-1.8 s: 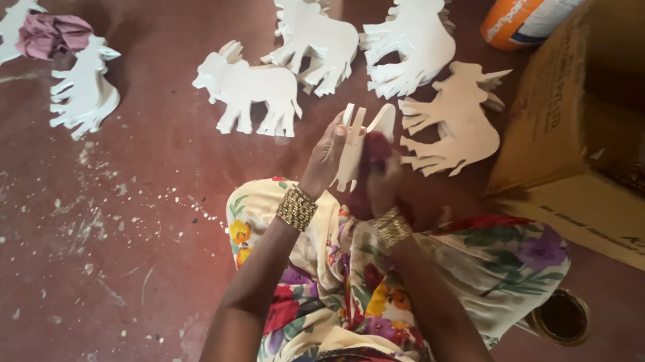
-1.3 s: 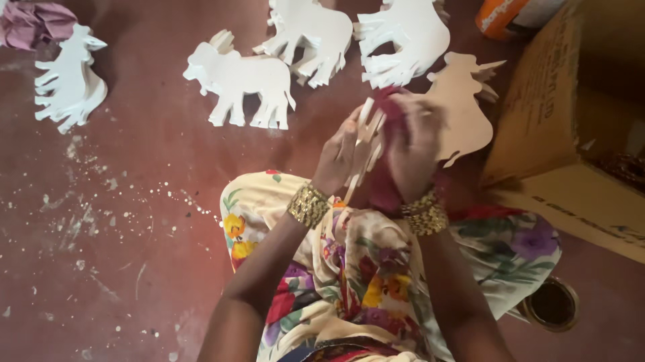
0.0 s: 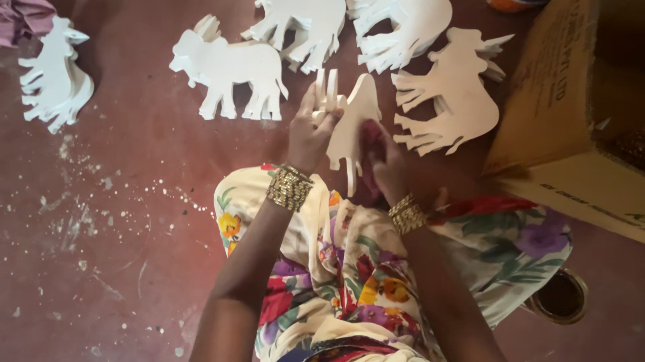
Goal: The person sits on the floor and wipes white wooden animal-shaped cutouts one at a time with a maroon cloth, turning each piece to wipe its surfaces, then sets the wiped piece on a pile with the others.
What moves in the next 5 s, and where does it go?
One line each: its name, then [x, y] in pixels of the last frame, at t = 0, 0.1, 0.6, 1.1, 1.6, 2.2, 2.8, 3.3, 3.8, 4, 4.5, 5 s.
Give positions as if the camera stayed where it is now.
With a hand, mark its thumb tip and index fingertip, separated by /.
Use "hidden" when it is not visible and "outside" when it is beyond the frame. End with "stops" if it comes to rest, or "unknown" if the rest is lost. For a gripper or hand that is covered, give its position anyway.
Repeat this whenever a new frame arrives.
maroon cloth: [371, 156] [359, 163] [374, 165] [339, 162] [373, 176] [371, 121] [375, 126] [362, 176] [405, 184] [405, 184] [420, 123] [376, 188]
white wooden cow cutout: [350, 123] [352, 122] [336, 116] [338, 106] [340, 118] [345, 112] [346, 126] [338, 136] [367, 137] [371, 141] [353, 81] [377, 81]
left hand: [342, 107]/[316, 80] [342, 111]/[318, 84] [327, 88]/[304, 69] [322, 85]/[315, 72] [332, 96]/[320, 77] [329, 118]/[315, 85] [341, 129]/[329, 94] [353, 123]/[329, 104] [312, 113]/[268, 80] [319, 144]/[319, 122] [315, 90]/[314, 96] [325, 86]/[329, 90]
right hand: [372, 154]/[377, 128] [361, 170]/[361, 146] [377, 154]/[389, 134] [326, 171]/[327, 155] [381, 169]/[372, 147] [378, 110]/[381, 78] [372, 89]/[369, 73] [340, 179]/[357, 141] [402, 144]/[401, 137] [416, 140]/[415, 132] [451, 90]/[458, 74] [334, 201]/[326, 199]

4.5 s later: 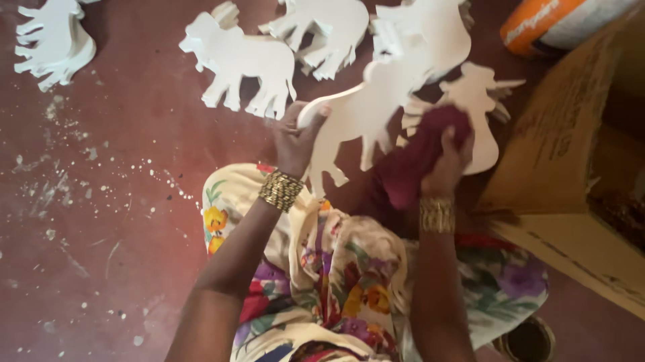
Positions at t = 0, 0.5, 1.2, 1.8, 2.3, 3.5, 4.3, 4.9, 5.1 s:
maroon cloth: [418, 156] [366, 208] [336, 157] [309, 153] [340, 150] [436, 156] [402, 146] [395, 146] [354, 164]
white wooden cow cutout: [363, 106] [386, 112] [331, 143] [314, 129] [318, 129] [373, 162] [366, 144] [367, 132] [369, 123]
left hand: [326, 107]/[324, 112] [337, 107]/[339, 110] [324, 157]/[318, 151] [300, 156]/[298, 142] [305, 153]/[304, 142] [411, 162]/[414, 147] [401, 134]/[400, 122] [399, 121]/[388, 111] [391, 117]/[383, 106]
right hand: [451, 129]/[459, 116] [324, 214]/[318, 210] [357, 136]/[354, 110] [324, 135]/[312, 114] [357, 128]/[364, 107] [461, 130]/[464, 123] [414, 135]/[437, 107] [420, 138]/[438, 106] [367, 173]/[380, 138]

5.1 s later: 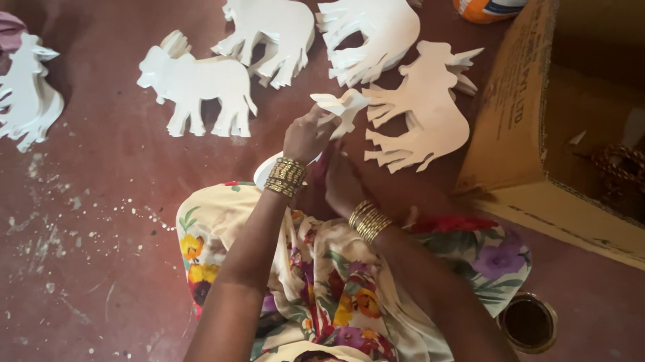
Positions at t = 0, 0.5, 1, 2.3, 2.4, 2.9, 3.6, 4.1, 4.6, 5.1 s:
maroon cloth: [322, 171] [321, 193] stops
white wooden cow cutout: [317, 131] [301, 112] [317, 96] [437, 100] [437, 101] [432, 101] [425, 97] stops
white wooden cow cutout: [200, 85] [200, 85] [200, 85] [200, 85] [200, 85] [200, 85] [200, 85] [212, 87] [266, 108] [304, 135]
left hand: [338, 120]/[330, 110] [301, 100]/[293, 100] [296, 60]/[275, 37] [409, 140]/[402, 130] [408, 140]/[401, 129] [413, 152]/[393, 122] [278, 123]/[273, 120] [239, 122]/[241, 121] [296, 148]/[296, 141] [344, 194]/[339, 179]
right hand: [334, 179]/[340, 141] [328, 193]/[346, 153] [319, 187]/[338, 151] [441, 131]/[443, 129] [441, 130]/[445, 125] [441, 135]/[470, 144] [333, 147]/[337, 132] [322, 153]/[320, 145] [338, 129]/[340, 120] [335, 150]/[332, 140]

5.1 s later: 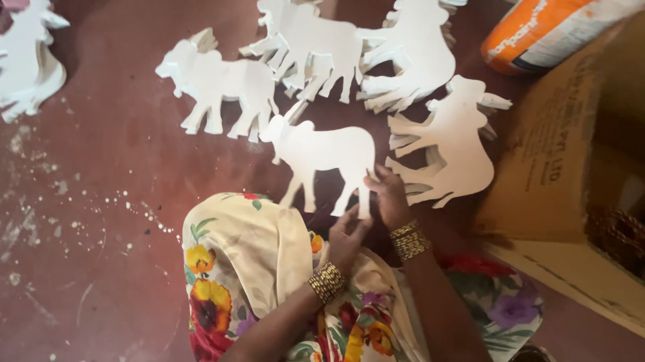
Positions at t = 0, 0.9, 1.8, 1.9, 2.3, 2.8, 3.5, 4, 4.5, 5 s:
maroon cloth: [328, 211] [328, 211] [351, 214] [377, 211] [360, 212] [366, 204] [348, 218] [376, 212] [373, 180] [350, 226]
white wooden cow cutout: [324, 153] [368, 191] [326, 144] [323, 150] [328, 196] [341, 202] [333, 203] [334, 215] [337, 201] [343, 188]
left hand: [370, 223]/[364, 206] [302, 199]/[299, 149] [298, 154]/[297, 139] [290, 158]/[292, 146] [310, 188]/[315, 183] [312, 198]/[311, 187] [330, 205]/[328, 171] [318, 220]/[313, 184] [326, 198]/[314, 166] [324, 169]/[314, 143]
right hand: [366, 178]/[362, 167] [448, 188]/[439, 163] [370, 208]/[360, 194] [394, 214]/[387, 200] [368, 209]/[378, 182] [377, 179]/[388, 164] [359, 218]/[373, 194] [387, 183]/[383, 170] [367, 185]/[388, 158] [342, 225]/[355, 206]

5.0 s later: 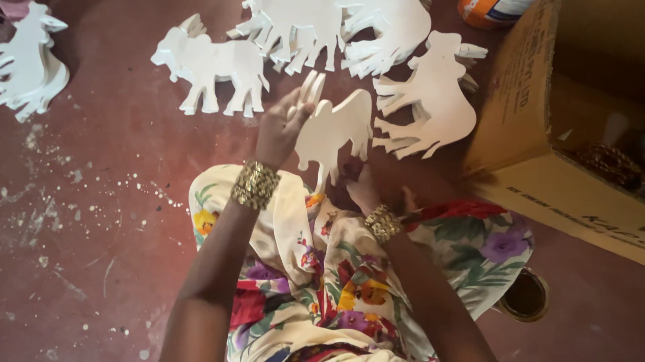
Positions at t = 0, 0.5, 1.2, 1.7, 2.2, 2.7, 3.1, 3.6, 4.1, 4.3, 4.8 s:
maroon cloth: [348, 181] [371, 159] [318, 143] [350, 186] [361, 149] [368, 132] [361, 135] [360, 154] [374, 167] [374, 167] [350, 173]
white wooden cow cutout: [333, 126] [329, 104] [342, 111] [338, 129] [347, 157] [328, 123] [324, 124] [326, 102] [329, 123] [326, 104] [319, 80]
left hand: [312, 102]/[302, 84] [298, 78]/[284, 61] [322, 90]/[309, 75] [329, 128]/[326, 88] [341, 173]/[353, 125] [343, 129]/[330, 97] [316, 109]/[313, 86] [308, 85]/[301, 72] [292, 84]/[307, 52] [270, 45]/[252, 13] [325, 99]/[338, 92]
right hand: [338, 173]/[349, 156] [383, 138]/[393, 121] [312, 161]/[308, 142] [355, 182]/[352, 165] [360, 140]/[356, 107] [380, 105]/[366, 105] [356, 98]/[357, 86] [323, 162]/[332, 140] [384, 142]/[387, 117] [378, 140]/[381, 126] [334, 171]/[338, 155]

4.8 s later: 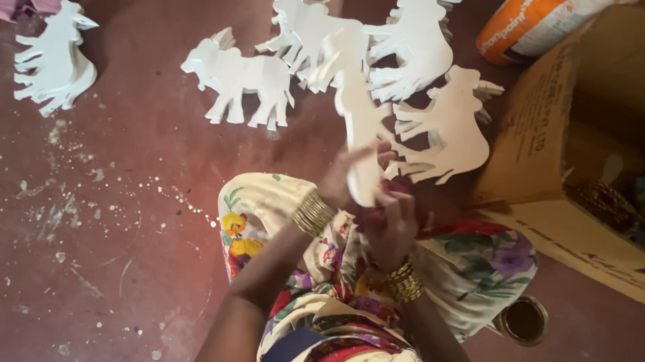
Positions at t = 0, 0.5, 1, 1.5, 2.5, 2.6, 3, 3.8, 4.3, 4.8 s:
maroon cloth: [383, 206] [383, 172] [386, 185] [369, 183] [389, 184] [380, 181] [372, 189] [365, 225] stops
white wooden cow cutout: [361, 121] [399, 131] [379, 137] [363, 143] [354, 156] [347, 151] [332, 116] [424, 97] [471, 119] [464, 118]
left hand: [368, 140]/[375, 130] [353, 138]/[387, 150] [355, 170]/[374, 153] [349, 190]/[364, 173] [343, 201]/[358, 182] [340, 193]/[352, 175] [320, 171]/[337, 150] [401, 103]/[402, 93] [434, 134]/[427, 129] [443, 147]/[424, 139]
right hand: [371, 205]/[377, 192] [380, 201]/[393, 168] [385, 180]/[397, 155] [354, 204]/[358, 182] [400, 165]/[409, 141] [393, 175]/[402, 152] [366, 199]/[360, 182] [442, 152]/[450, 148] [476, 158]/[482, 155] [461, 159]/[475, 154]

